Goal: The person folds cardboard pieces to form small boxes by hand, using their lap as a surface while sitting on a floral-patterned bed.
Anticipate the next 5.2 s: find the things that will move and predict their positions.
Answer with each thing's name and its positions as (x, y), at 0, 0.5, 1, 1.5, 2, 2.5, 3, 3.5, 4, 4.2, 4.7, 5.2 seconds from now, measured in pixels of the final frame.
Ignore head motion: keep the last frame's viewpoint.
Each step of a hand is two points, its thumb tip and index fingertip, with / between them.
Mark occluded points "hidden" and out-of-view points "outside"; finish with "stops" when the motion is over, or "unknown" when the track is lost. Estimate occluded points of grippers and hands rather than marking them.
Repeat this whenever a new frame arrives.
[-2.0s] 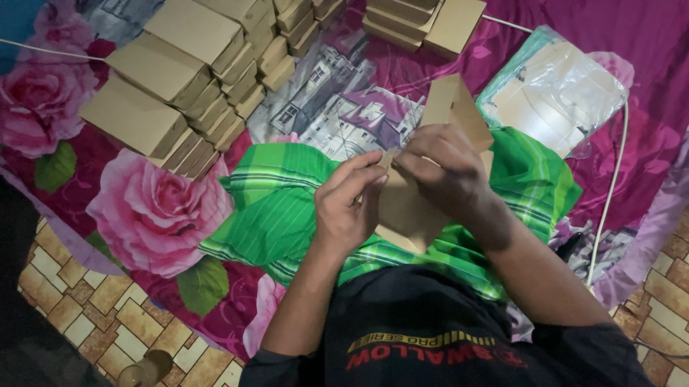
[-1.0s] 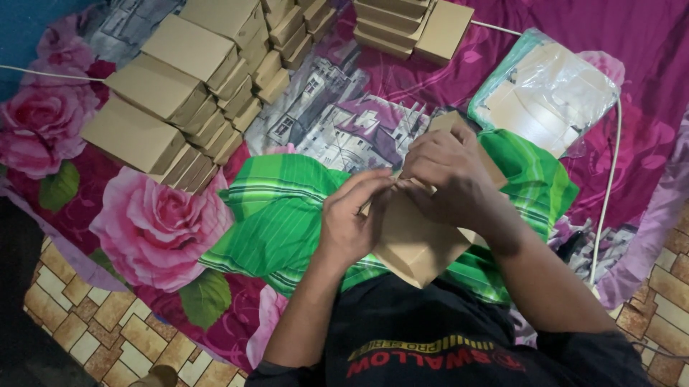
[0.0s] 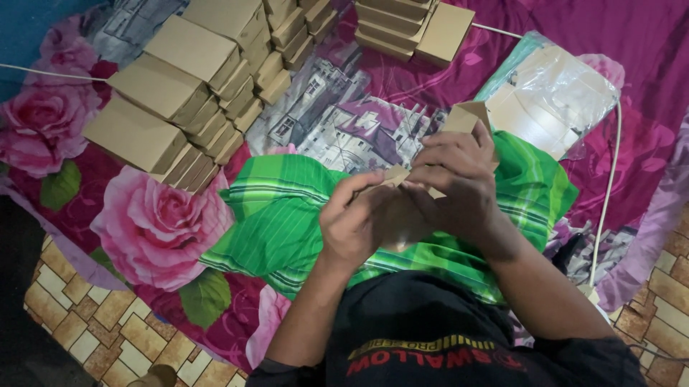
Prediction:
brown cardboard box with hinged lid: (409, 210) (412, 223) (414, 223) (398, 171) (389, 179) (397, 164) (397, 122) (411, 135) (394, 149) (399, 146) (407, 153) (404, 168)
left hand: (385, 192)/(391, 190) (388, 194)/(395, 194) (387, 190)/(395, 181) (397, 189)/(395, 198) (377, 192)/(353, 166) (374, 184)/(378, 186) (319, 154)/(325, 138) (354, 171)/(350, 152) (348, 163)/(349, 164) (346, 164)/(348, 165) (354, 164)/(333, 141) (344, 176)/(343, 155)
right hand: (400, 178)/(409, 181) (398, 179)/(406, 185) (395, 180)/(404, 160) (413, 172)/(403, 176) (414, 164)/(408, 174) (405, 175)/(420, 168) (458, 173)/(508, 141) (436, 192)/(452, 132) (436, 203)/(448, 144) (433, 196)/(449, 136) (447, 170)/(444, 164) (463, 153)/(460, 135)

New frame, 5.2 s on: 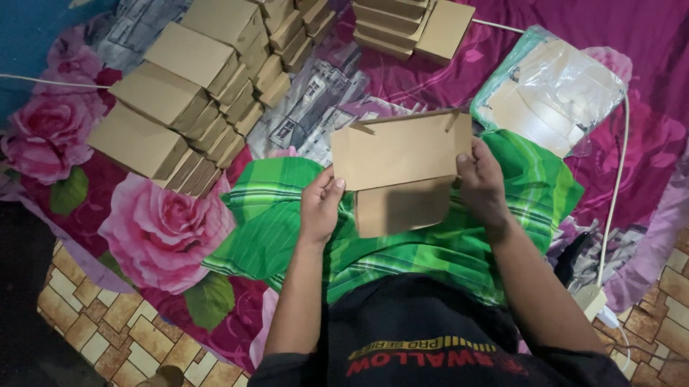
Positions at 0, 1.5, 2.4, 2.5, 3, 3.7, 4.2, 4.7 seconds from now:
brown cardboard box with hinged lid: (402, 170) (404, 184) (391, 221) (390, 221) (381, 218) (386, 215) stops
left hand: (342, 179)/(340, 158) (387, 194)/(397, 183) (400, 185)/(388, 165) (393, 182)/(383, 168) (372, 181)/(368, 166) (375, 187)/(371, 167) (369, 178)/(368, 165) (372, 188)/(374, 172)
right hand: (461, 154)/(458, 135) (421, 158)/(427, 144) (387, 188)/(402, 154) (380, 199)/(394, 158) (369, 204)/(377, 159) (376, 187)/(391, 143) (377, 182)/(389, 146) (386, 182)/(396, 147)

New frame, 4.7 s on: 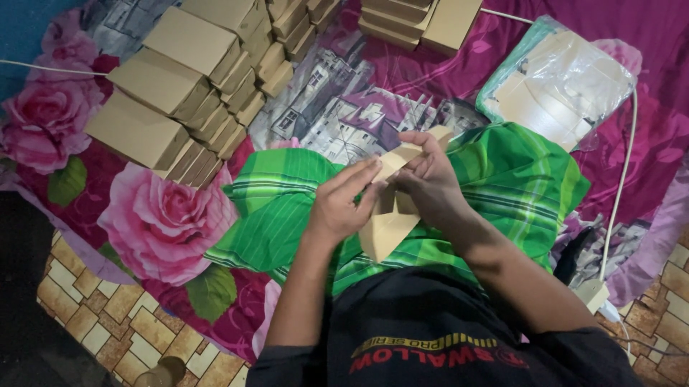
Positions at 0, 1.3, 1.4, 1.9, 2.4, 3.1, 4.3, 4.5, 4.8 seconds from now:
brown cardboard box with hinged lid: (392, 206) (387, 204) (390, 204) (386, 200) (386, 196) (383, 183) (382, 146) (369, 164) (355, 160)
left hand: (380, 181)/(383, 165) (374, 170)/(379, 163) (372, 169)/(376, 163) (374, 178)/(380, 168) (373, 177)/(378, 164) (376, 178)/(375, 161) (374, 181)/(375, 179) (368, 180)/(359, 180) (378, 170)/(385, 156)
right hand: (393, 175)/(404, 139) (385, 179)/(388, 132) (384, 176)/(387, 133) (384, 176)/(386, 132) (387, 171)/(388, 127) (389, 172)/(393, 128) (387, 179)/(385, 119) (378, 172)/(386, 117) (381, 172)/(389, 120)

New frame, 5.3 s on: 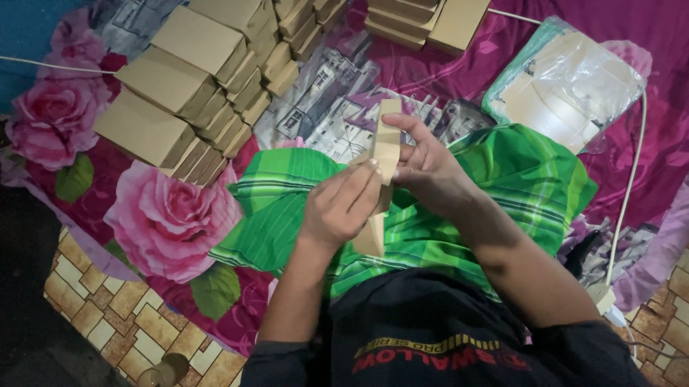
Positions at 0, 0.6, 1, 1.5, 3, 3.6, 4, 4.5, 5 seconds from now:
brown cardboard box with hinged lid: (384, 172) (387, 179) (386, 203) (383, 201) (379, 195) (377, 159) (404, 130) (401, 137) (435, 131)
left hand: (381, 178)/(385, 173) (386, 179)/(382, 177) (382, 188)/(386, 173) (377, 187)/(383, 182) (383, 186)/(380, 184) (385, 175)/(380, 170) (370, 158)/(330, 128) (340, 150)/(340, 123) (388, 184)/(396, 174)
right hand: (381, 176)/(384, 116) (393, 174)/(390, 115) (390, 174)/(389, 124) (391, 181)/(386, 137) (395, 187)/(402, 134) (384, 198)/(408, 137) (381, 197)/(379, 157) (400, 212)/(383, 199) (417, 142)/(412, 152)

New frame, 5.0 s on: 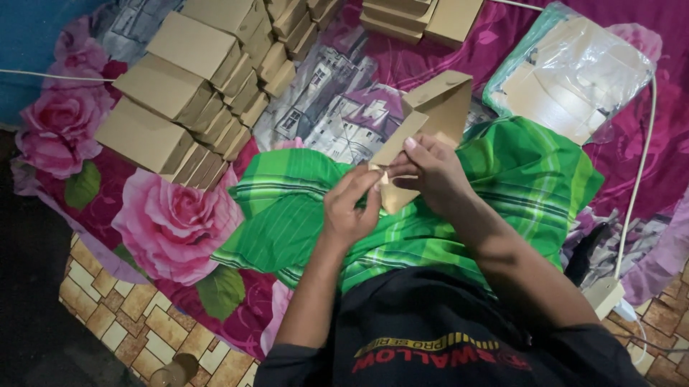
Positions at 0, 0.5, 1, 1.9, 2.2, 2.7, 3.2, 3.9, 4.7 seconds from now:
brown cardboard box with hinged lid: (425, 129) (428, 123) (454, 112) (491, 107) (501, 150) (479, 169) (450, 136) (421, 125) (382, 127)
left hand: (379, 185)/(386, 175) (375, 180)/(374, 173) (380, 172)/(366, 163) (364, 169)/(363, 157) (363, 167)/(361, 157) (370, 169)/(360, 157) (376, 171)/(351, 153) (374, 156)/(368, 145) (327, 139)/(331, 145)
right hand: (408, 140)/(404, 150) (399, 148)/(406, 141) (385, 169)/(398, 141) (382, 158)/(394, 141) (383, 158)/(396, 137) (375, 161)/(388, 154) (388, 175)/(407, 124) (392, 149)/(390, 137) (403, 127)/(428, 99)

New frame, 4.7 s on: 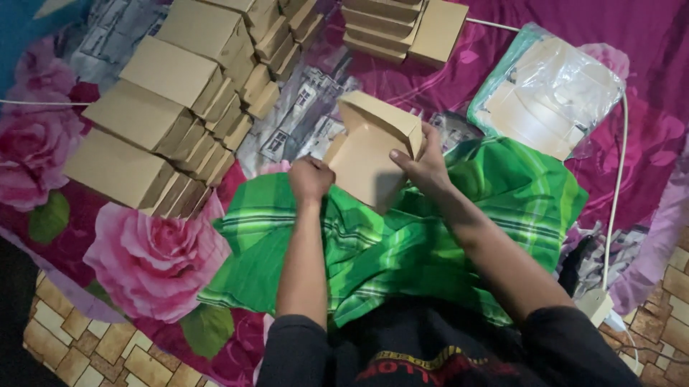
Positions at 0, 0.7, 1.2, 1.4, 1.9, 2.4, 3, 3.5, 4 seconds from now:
brown cardboard box with hinged lid: (374, 151) (383, 158) (369, 156) (366, 159) (372, 155) (370, 165) (368, 186) (365, 177) (367, 178)
left hand: (317, 163)/(321, 169) (339, 144)/(335, 138) (338, 159)/(310, 132) (331, 159)/(310, 136) (322, 157)/(316, 149) (317, 163)/(305, 154) (322, 161)/(310, 138) (309, 145)/(308, 136) (314, 146)/(312, 133)
right hand: (396, 152)/(420, 123) (411, 169)/(421, 127) (411, 177)/(415, 138) (409, 179)/(420, 138) (389, 186)/(439, 130) (428, 186)/(450, 132) (412, 225)/(421, 192) (392, 239)/(406, 195) (410, 213)/(411, 190)

